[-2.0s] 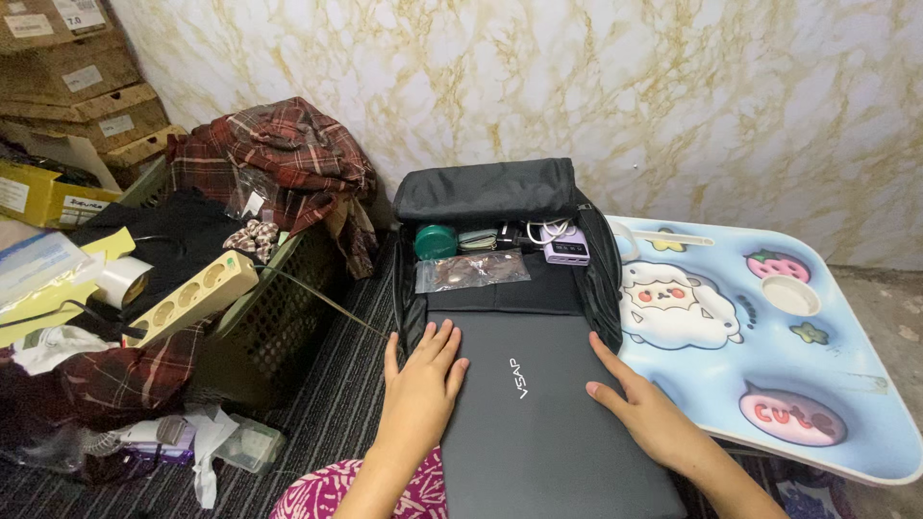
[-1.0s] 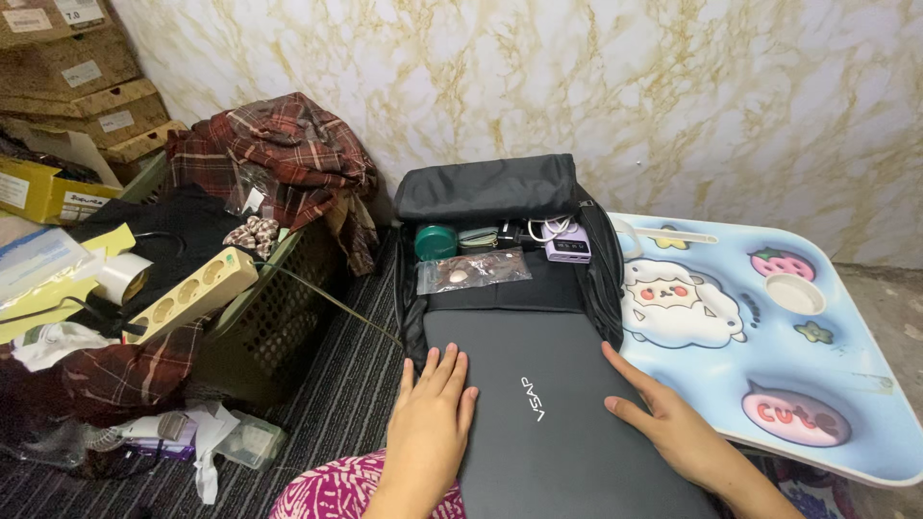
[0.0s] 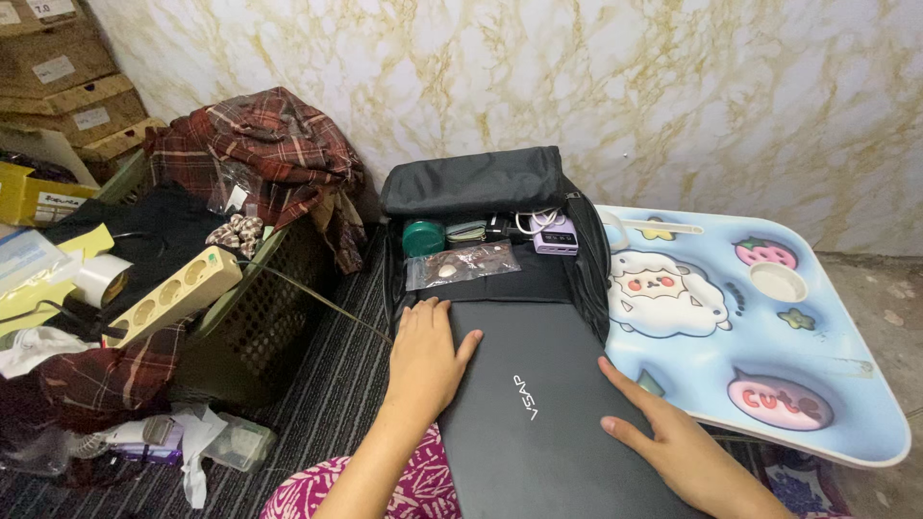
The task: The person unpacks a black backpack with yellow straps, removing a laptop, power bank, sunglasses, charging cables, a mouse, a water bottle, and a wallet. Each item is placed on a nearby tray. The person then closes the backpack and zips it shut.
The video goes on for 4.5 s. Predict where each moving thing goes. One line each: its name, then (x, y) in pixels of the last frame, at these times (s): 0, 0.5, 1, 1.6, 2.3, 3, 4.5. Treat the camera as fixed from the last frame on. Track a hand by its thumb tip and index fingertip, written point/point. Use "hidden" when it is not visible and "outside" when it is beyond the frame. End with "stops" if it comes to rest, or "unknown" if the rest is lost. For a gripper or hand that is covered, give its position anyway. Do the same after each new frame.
dark gray laptop: (545, 418) (553, 425) (557, 430) (557, 451) (580, 421) (578, 398) (577, 360)
left hand: (478, 332)/(442, 300) (480, 357)/(436, 328) (483, 378)/(432, 338) (479, 408)/(424, 366) (476, 396)/(438, 345) (472, 388)/(429, 344) (454, 356)/(421, 327)
right hand: (602, 426)/(596, 361) (603, 422)/(600, 358) (614, 425)/(606, 364) (618, 450)/(599, 383) (612, 381)/(579, 328) (593, 355)/(565, 312) (677, 369)/(694, 317)

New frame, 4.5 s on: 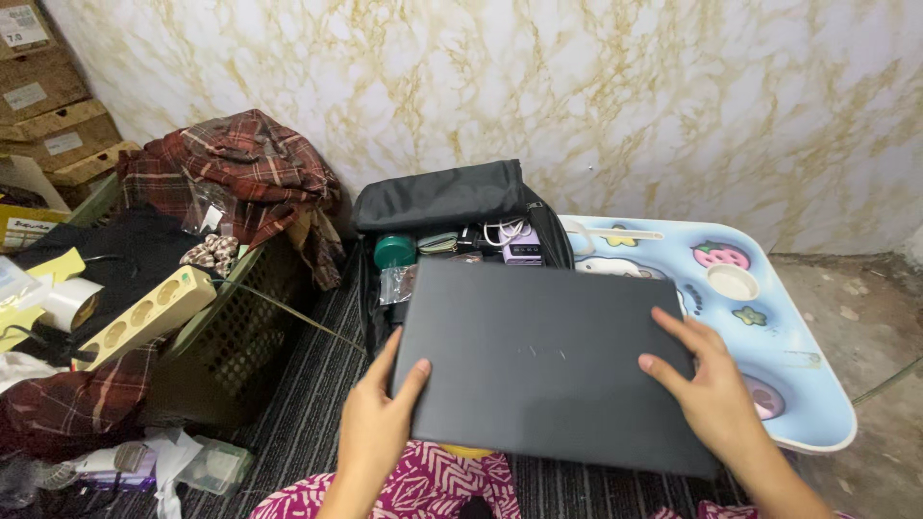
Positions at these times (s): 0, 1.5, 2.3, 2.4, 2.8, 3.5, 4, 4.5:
dark gray laptop: (548, 358) (730, 248) (716, 249) stops
left hand: (430, 360)/(398, 334) (651, 268)/(615, 223) (648, 258)/(618, 227) (649, 256)/(621, 232) (644, 259)/(607, 230) (645, 281)/(619, 244) (495, 291)/(493, 280) (428, 294)/(426, 275)
right hand: (643, 362)/(657, 312) (801, 246)/(820, 219) (776, 249)/(789, 227) (774, 249)/(787, 226) (773, 250)/(783, 230) (709, 250)/(709, 229) (573, 268)/(567, 250) (486, 285)/(479, 263)

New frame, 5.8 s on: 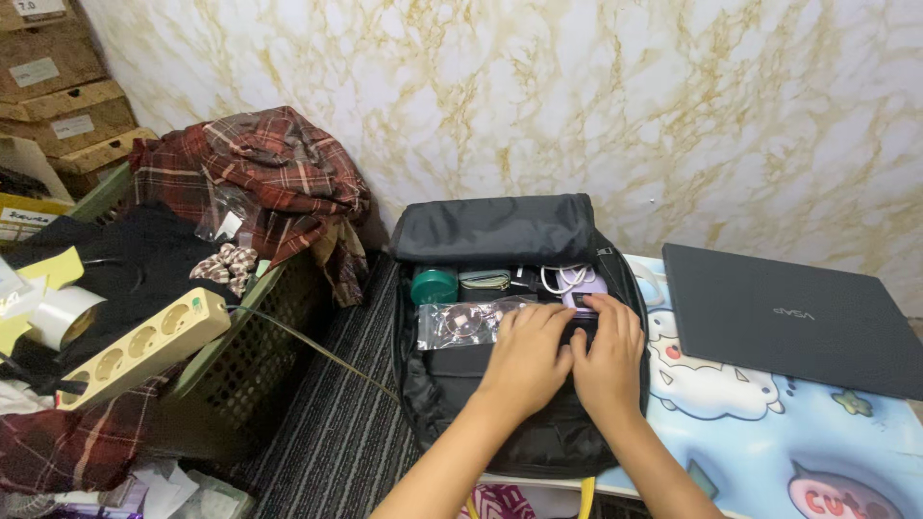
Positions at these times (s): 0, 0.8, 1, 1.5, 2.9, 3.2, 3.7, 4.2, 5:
lilac power bank: (583, 291) (584, 293) (582, 297) (582, 301) (585, 336) (588, 366) (590, 369) (601, 363) (592, 302)
left hand: (568, 347)/(571, 311) (572, 349)/(580, 315) (572, 346)/(581, 320) (578, 348)/(582, 311) (572, 342)/(572, 314) (568, 341)/(571, 342) (577, 344)/(573, 310) (587, 344)/(571, 293) (549, 278)/(525, 237)
right hand: (579, 333)/(588, 301) (602, 345)/(600, 308) (608, 346)/(597, 319) (597, 343)/(601, 302) (597, 345)/(595, 311) (611, 339)/(599, 333) (590, 344)/(596, 310) (609, 344)/(629, 302) (676, 353)/(651, 315)

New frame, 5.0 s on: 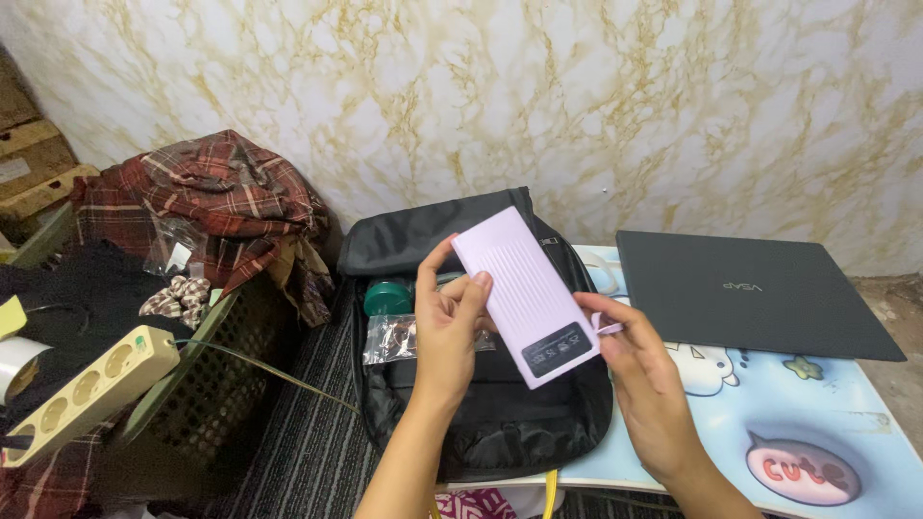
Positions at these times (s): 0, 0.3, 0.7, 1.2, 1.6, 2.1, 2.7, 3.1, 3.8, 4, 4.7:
lilac power bank: (525, 297) (553, 306) (586, 373) (611, 382) (765, 383) (886, 435) (860, 427) (845, 426) stops
sunglasses in clear plastic bag: (404, 337) (404, 337) (404, 337) (404, 337) (404, 337) (404, 337) (404, 337) (404, 337) (404, 337) (404, 337) (430, 337)
left hand: (482, 277)/(459, 239) (495, 298)/(450, 253) (466, 312)/(481, 286) (563, 415)/(572, 371) (734, 424)/(729, 396) (892, 453)/(855, 414) (879, 442)/(849, 409) (862, 438)/(833, 424) (786, 408)/(756, 385) (657, 385)/(643, 370) (385, 361)/(378, 349)
right hand: (606, 337)/(585, 302) (644, 360)/(639, 288) (687, 322)/(644, 271) (709, 320)/(650, 268) (849, 416)/(866, 312) outside (898, 425)/(898, 387) (877, 426)/(876, 391) (823, 415)/(829, 368) (699, 408)/(700, 360) (487, 355)/(484, 315)

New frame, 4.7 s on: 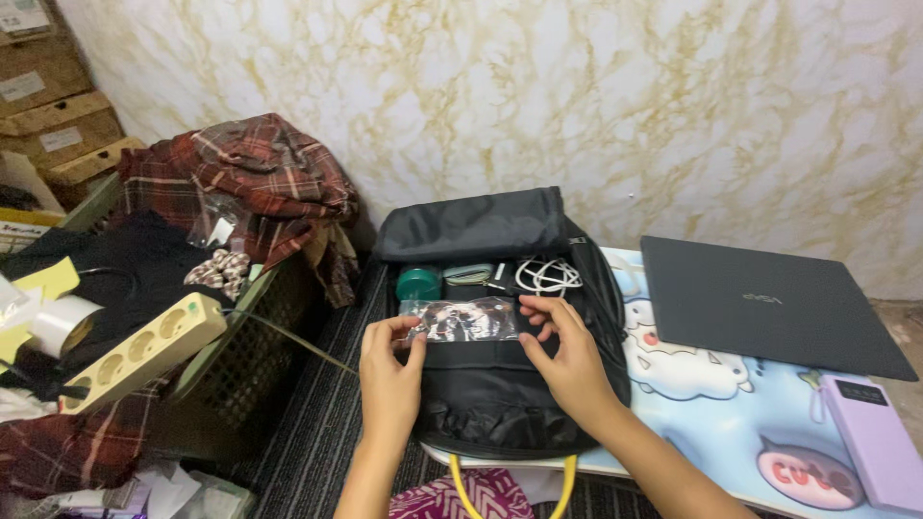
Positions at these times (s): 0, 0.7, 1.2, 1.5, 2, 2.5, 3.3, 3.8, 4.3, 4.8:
sunglasses in clear plastic bag: (461, 320) (460, 324) (473, 319) (480, 296) (491, 286) (565, 331) (652, 394) (652, 400) (639, 406) (639, 406)
left hand: (423, 337)/(415, 325) (415, 330)/(409, 302) (413, 321)/(409, 293) (405, 304)/(402, 271) (378, 285)/(378, 243) (541, 320)/(539, 288) (651, 381)/(627, 327) (642, 384)/(622, 318) (575, 320)/(561, 295) (520, 292)/(522, 276)
right hand: (523, 339)/(522, 300) (490, 338)/(495, 310) (507, 335)/(518, 302) (529, 303)/(531, 271) (572, 317)/(575, 284) (595, 405)/(612, 395) (650, 435)/(657, 419) (652, 436)/(666, 407) (638, 378)/(647, 348) (552, 317)/(549, 278)

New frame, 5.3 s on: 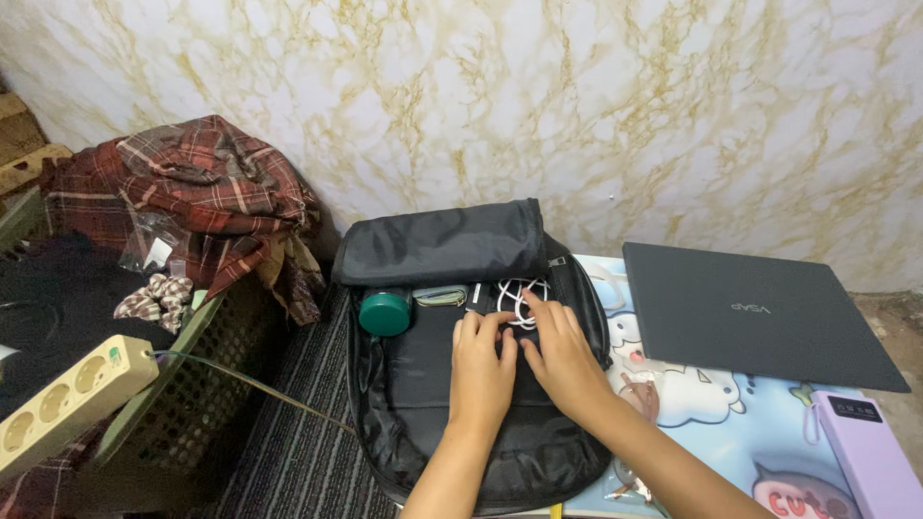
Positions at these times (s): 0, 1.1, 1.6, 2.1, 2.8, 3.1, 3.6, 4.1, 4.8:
coiled white charging cable: (519, 301) (528, 338) (526, 327) (540, 340) (548, 358) (559, 358) (619, 338) (794, 391) (872, 445)
left hand: (511, 332)/(511, 317) (527, 336)/(516, 319) (512, 334)/(507, 305) (508, 322)/(524, 302) (542, 339)/(542, 318) (548, 360)/(553, 335) (620, 375)/(624, 307) (874, 503)/(828, 343) outside/(902, 416)
right hand: (525, 345)/(527, 291) (541, 378)/(542, 363) (552, 332)/(557, 304) (560, 314)/(545, 307) (559, 328)/(547, 310) (578, 331)/(558, 309) (685, 296)/(626, 269) outside/(888, 268) outside

